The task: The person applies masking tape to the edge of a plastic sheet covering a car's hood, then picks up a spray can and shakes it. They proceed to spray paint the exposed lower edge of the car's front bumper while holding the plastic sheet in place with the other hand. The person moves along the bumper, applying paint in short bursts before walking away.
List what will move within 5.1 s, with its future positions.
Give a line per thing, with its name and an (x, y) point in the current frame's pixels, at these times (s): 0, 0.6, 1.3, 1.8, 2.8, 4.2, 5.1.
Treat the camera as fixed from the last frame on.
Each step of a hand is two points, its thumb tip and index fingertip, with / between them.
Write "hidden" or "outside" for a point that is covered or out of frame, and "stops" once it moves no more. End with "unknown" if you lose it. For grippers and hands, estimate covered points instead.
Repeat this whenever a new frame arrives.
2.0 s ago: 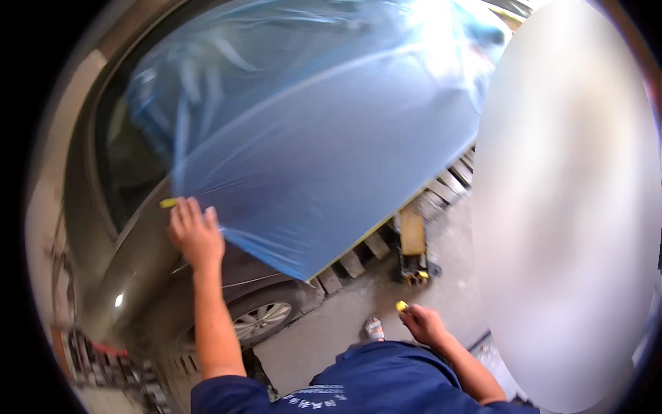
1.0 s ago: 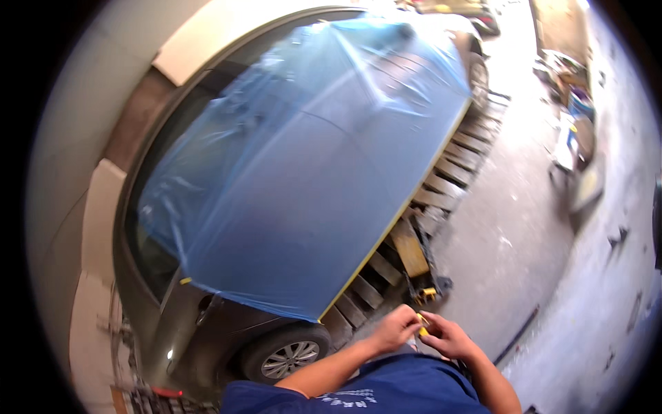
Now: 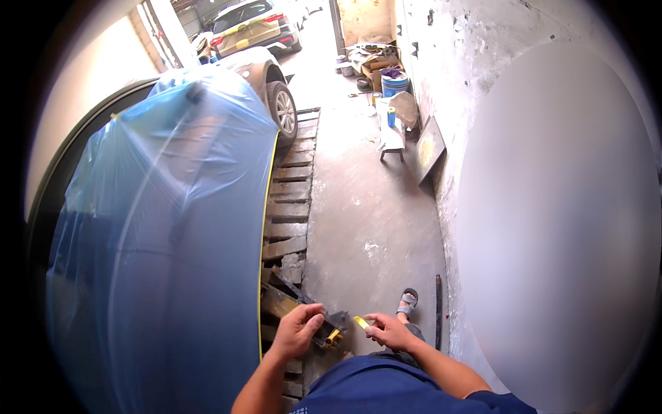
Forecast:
yellow masking tape roll: (363, 324) (424, 234) (385, 168) (392, 156) (395, 137) stops
left hand: (319, 317)/(320, 307) (466, 82)/(465, 54) (293, 27)/(304, 17) (320, 25)/(328, 20) (323, 1)/outside outside outside
right hand: (366, 329)/(364, 317) (430, 235)/(426, 225) (382, 159)/(383, 157) (391, 148)/(396, 148) (397, 133)/(400, 136) (373, 73)/(374, 75) (349, 53)/(352, 56)

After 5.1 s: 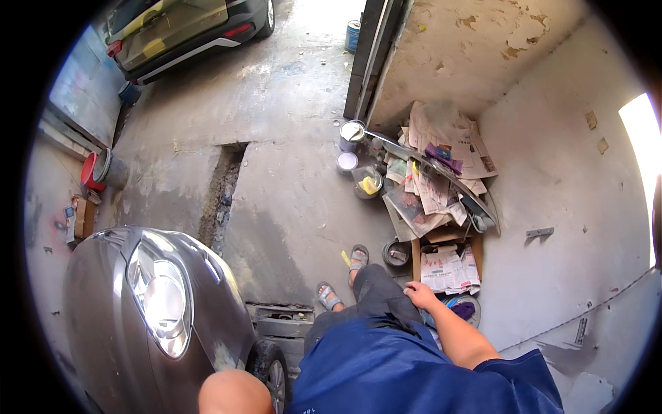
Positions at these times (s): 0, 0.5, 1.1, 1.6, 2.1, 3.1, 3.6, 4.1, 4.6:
black spray can: hidden (357, 80) (342, 119) (345, 130) (320, 102) (282, 135) (308, 381) outside outside
white spray can cap: hidden hidden hidden hidden hidden (251, 110) (291, 395) outside outside
right hand: (407, 291)/(409, 285) (403, 218)/(404, 218) (392, 164)/(394, 160) (397, 170)/(401, 163) (378, 158)/(381, 150) (263, 127)/(239, 103) (326, 392)/(279, 408) outside outside

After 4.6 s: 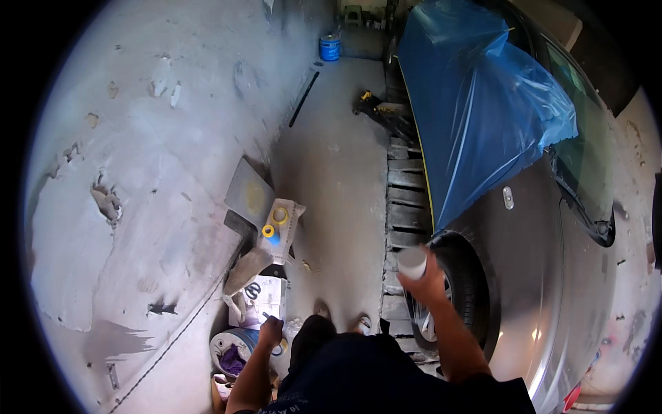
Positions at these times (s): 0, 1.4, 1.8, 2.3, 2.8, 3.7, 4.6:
black spray can: (418, 293) (385, 112) (376, 92) (353, 49) (329, 49) (343, 43) (346, 88)
white spray can cap: (413, 262) (385, 135) (383, 117) (392, 74) (340, 88) (351, 72) (348, 98)
left hand: (282, 323)/(280, 326) (291, 137)/(290, 142) (303, 117)/(302, 120) (292, 93)/(291, 97) (334, 40)/(338, 35) (351, 36)/(351, 37) (355, 66)/(354, 75)
right hand: (400, 278)/(422, 247) (369, 100)/(382, 91) (367, 84)/(380, 76) (354, 48)/(367, 43) (331, 49)/(338, 42) (335, 43)/(349, 44) (340, 83)/(354, 92)

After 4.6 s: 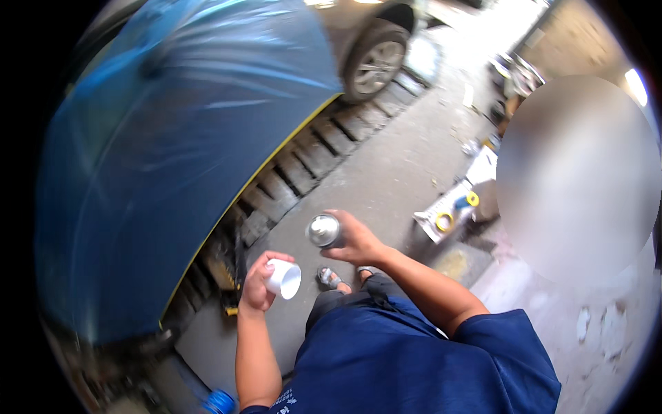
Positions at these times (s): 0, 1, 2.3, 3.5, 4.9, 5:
black spray can: (326, 233) (329, 234) (349, 241) (324, 170) (336, 192) (335, 191)
white spray can cap: (283, 278) (307, 263) (445, 220) stops
left hand: (271, 267)/(283, 257) (342, 251)/(330, 212) (345, 255)/(334, 238) (284, 269)/(277, 265) (292, 276)/(285, 273) (292, 277)/(284, 273)
right hand: (324, 254)/(324, 213) (337, 248)/(343, 211) (447, 231)/(450, 235) (320, 169)/(333, 152) (329, 185)/(327, 169) (329, 184)/(328, 169)

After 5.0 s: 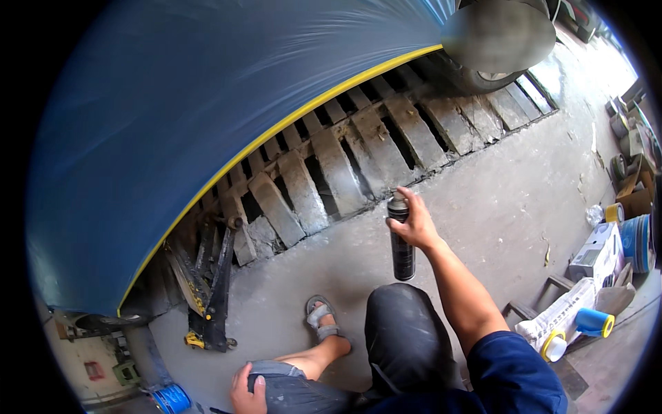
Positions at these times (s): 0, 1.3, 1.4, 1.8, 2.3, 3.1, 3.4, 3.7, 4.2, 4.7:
black spray can: (401, 239) (373, 196) (350, 199) (336, 210) (382, 208) (384, 219) (438, 167) (422, 180) (443, 164) (402, 209)
left hand: (259, 379)/(250, 365) (244, 384)/(244, 373) (244, 385)/(244, 373) (245, 384)/(245, 372) (242, 369)/(239, 359) (241, 366)/(239, 356) stops
right hand: (393, 221)/(401, 188) (362, 196)/(382, 169) (337, 210)/(349, 180) (325, 224)/(333, 192) (365, 198)/(380, 165) (369, 197)/(379, 164) (443, 142)/(465, 128) (421, 150)/(439, 129) (448, 139)/(470, 127) (387, 184)/(395, 151)

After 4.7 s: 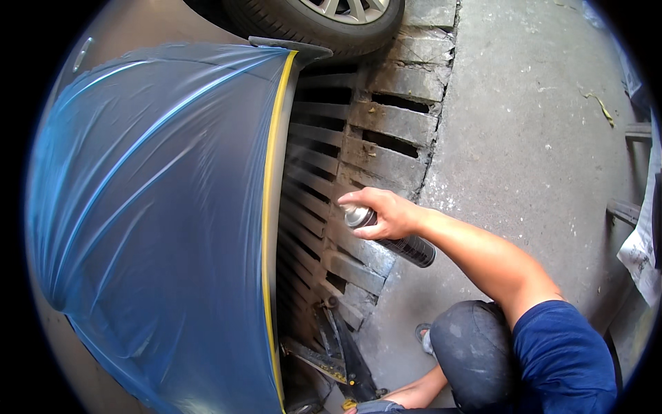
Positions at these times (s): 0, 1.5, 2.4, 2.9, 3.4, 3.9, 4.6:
black spray can: (393, 237) (338, 302) (319, 349) (350, 297) (310, 373) (358, 319) (379, 281)
left hand: outside/(354, 410) outside outside outside outside stops
right hand: (359, 230)/(343, 197) (343, 313)/(319, 298) (329, 354)/(307, 354) (341, 285)/(316, 288) (321, 371)/(301, 379) (349, 308)/(324, 312) (355, 266)/(331, 264)

